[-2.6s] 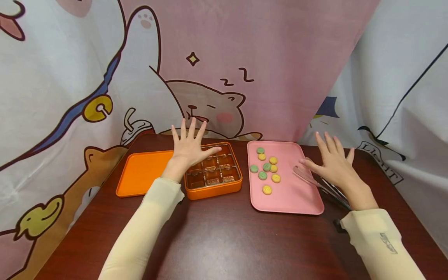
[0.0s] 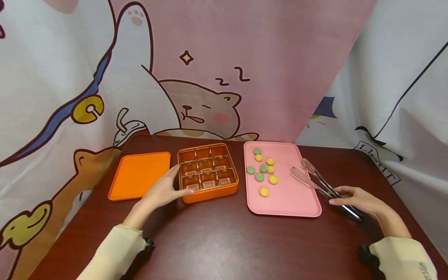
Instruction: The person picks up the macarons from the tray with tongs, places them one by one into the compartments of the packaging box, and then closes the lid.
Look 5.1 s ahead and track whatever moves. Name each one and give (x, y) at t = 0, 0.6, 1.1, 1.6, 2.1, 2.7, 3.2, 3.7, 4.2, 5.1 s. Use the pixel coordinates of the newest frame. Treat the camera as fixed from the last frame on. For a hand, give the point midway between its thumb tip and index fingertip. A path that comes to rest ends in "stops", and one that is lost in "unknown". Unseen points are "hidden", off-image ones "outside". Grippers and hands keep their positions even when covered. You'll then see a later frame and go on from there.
metal tongs: (327, 190) (327, 189) (326, 184) (329, 181) (330, 183) (320, 185) (306, 192) (300, 192) (296, 193) (294, 194)
right hand: (337, 197) (335, 197) (338, 193) (342, 192) (345, 194) (335, 195) (323, 200) (318, 199) (315, 200) (314, 200)

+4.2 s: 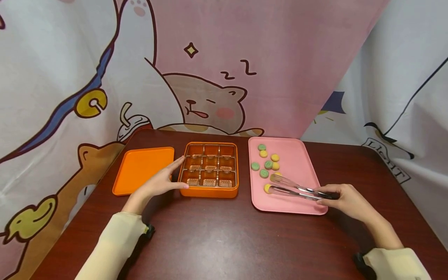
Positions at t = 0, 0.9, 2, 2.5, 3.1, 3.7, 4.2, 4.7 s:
metal tongs: (304, 191) (301, 193) (298, 185) (294, 183) (287, 181) (278, 181) (266, 180) (259, 180)
yellow macaron: (267, 188) (272, 187) (269, 178) (265, 175) (259, 173) (249, 173) (238, 172) (232, 174)
right hand: (321, 198) (321, 198) (318, 193) (313, 191) (307, 189) (296, 188) (285, 186) (278, 187)

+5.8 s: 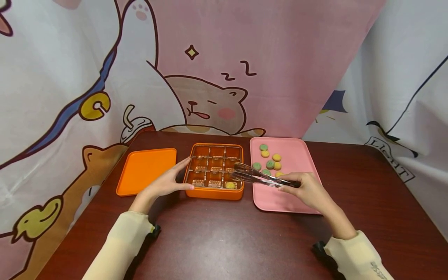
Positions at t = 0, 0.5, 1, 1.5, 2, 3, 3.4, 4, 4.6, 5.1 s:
metal tongs: (265, 177) (275, 175) (284, 173) (290, 175) (296, 177) (303, 182) (303, 183) (303, 181) (300, 178) (293, 174)
yellow macaron: (279, 175) (279, 175) (279, 175) (279, 175) (279, 175) (279, 175) (279, 174) (279, 172) (275, 167) (269, 163)
right hand: (283, 185) (293, 183) (303, 182) (309, 184) (315, 186) (323, 193) (323, 192) (322, 190) (319, 186) (312, 182)

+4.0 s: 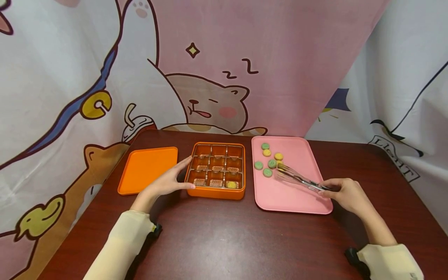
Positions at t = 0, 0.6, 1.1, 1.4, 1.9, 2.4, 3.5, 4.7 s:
metal tongs: (305, 180) (302, 177) (295, 173) (289, 170) (281, 169) (272, 166) (264, 168) (279, 168)
yellow macaron: (281, 172) (277, 167) (270, 163) (265, 161) (257, 159) (249, 159) (239, 161) (234, 172)
right hand: (325, 190) (322, 186) (314, 182) (309, 180) (300, 177) (291, 175) (282, 175) (298, 177)

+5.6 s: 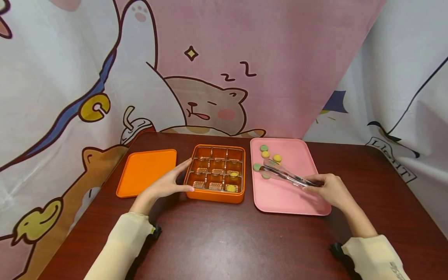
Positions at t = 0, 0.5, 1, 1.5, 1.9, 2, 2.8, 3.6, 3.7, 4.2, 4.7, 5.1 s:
metal tongs: (291, 176) (295, 177) (294, 181) (294, 182) (294, 182) (294, 182) (292, 175) (282, 165) (280, 164) (271, 160) (263, 160) (260, 160)
green macaron: (265, 175) (265, 175) (265, 175) (269, 173) (269, 173) (269, 172) (268, 165) (259, 156) (257, 155) (249, 152) (241, 152) (237, 153)
right hand: (308, 185) (312, 187) (312, 189) (313, 191) (313, 190) (313, 190) (313, 184) (302, 173) (299, 171) (289, 167) (280, 166) (277, 167)

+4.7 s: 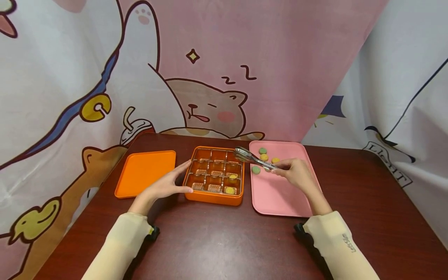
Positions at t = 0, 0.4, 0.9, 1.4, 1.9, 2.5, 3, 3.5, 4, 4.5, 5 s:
metal tongs: (262, 162) (259, 162) (259, 162) (262, 161) (266, 160) (274, 160) (283, 161) (296, 165) (303, 171) (305, 176) (302, 178)
green macaron: (240, 154) (237, 155) (234, 164) stops
right hand: (279, 169) (275, 169) (275, 169) (278, 168) (284, 168) (291, 170) (301, 171) (314, 175) (322, 181) (322, 188) (322, 188)

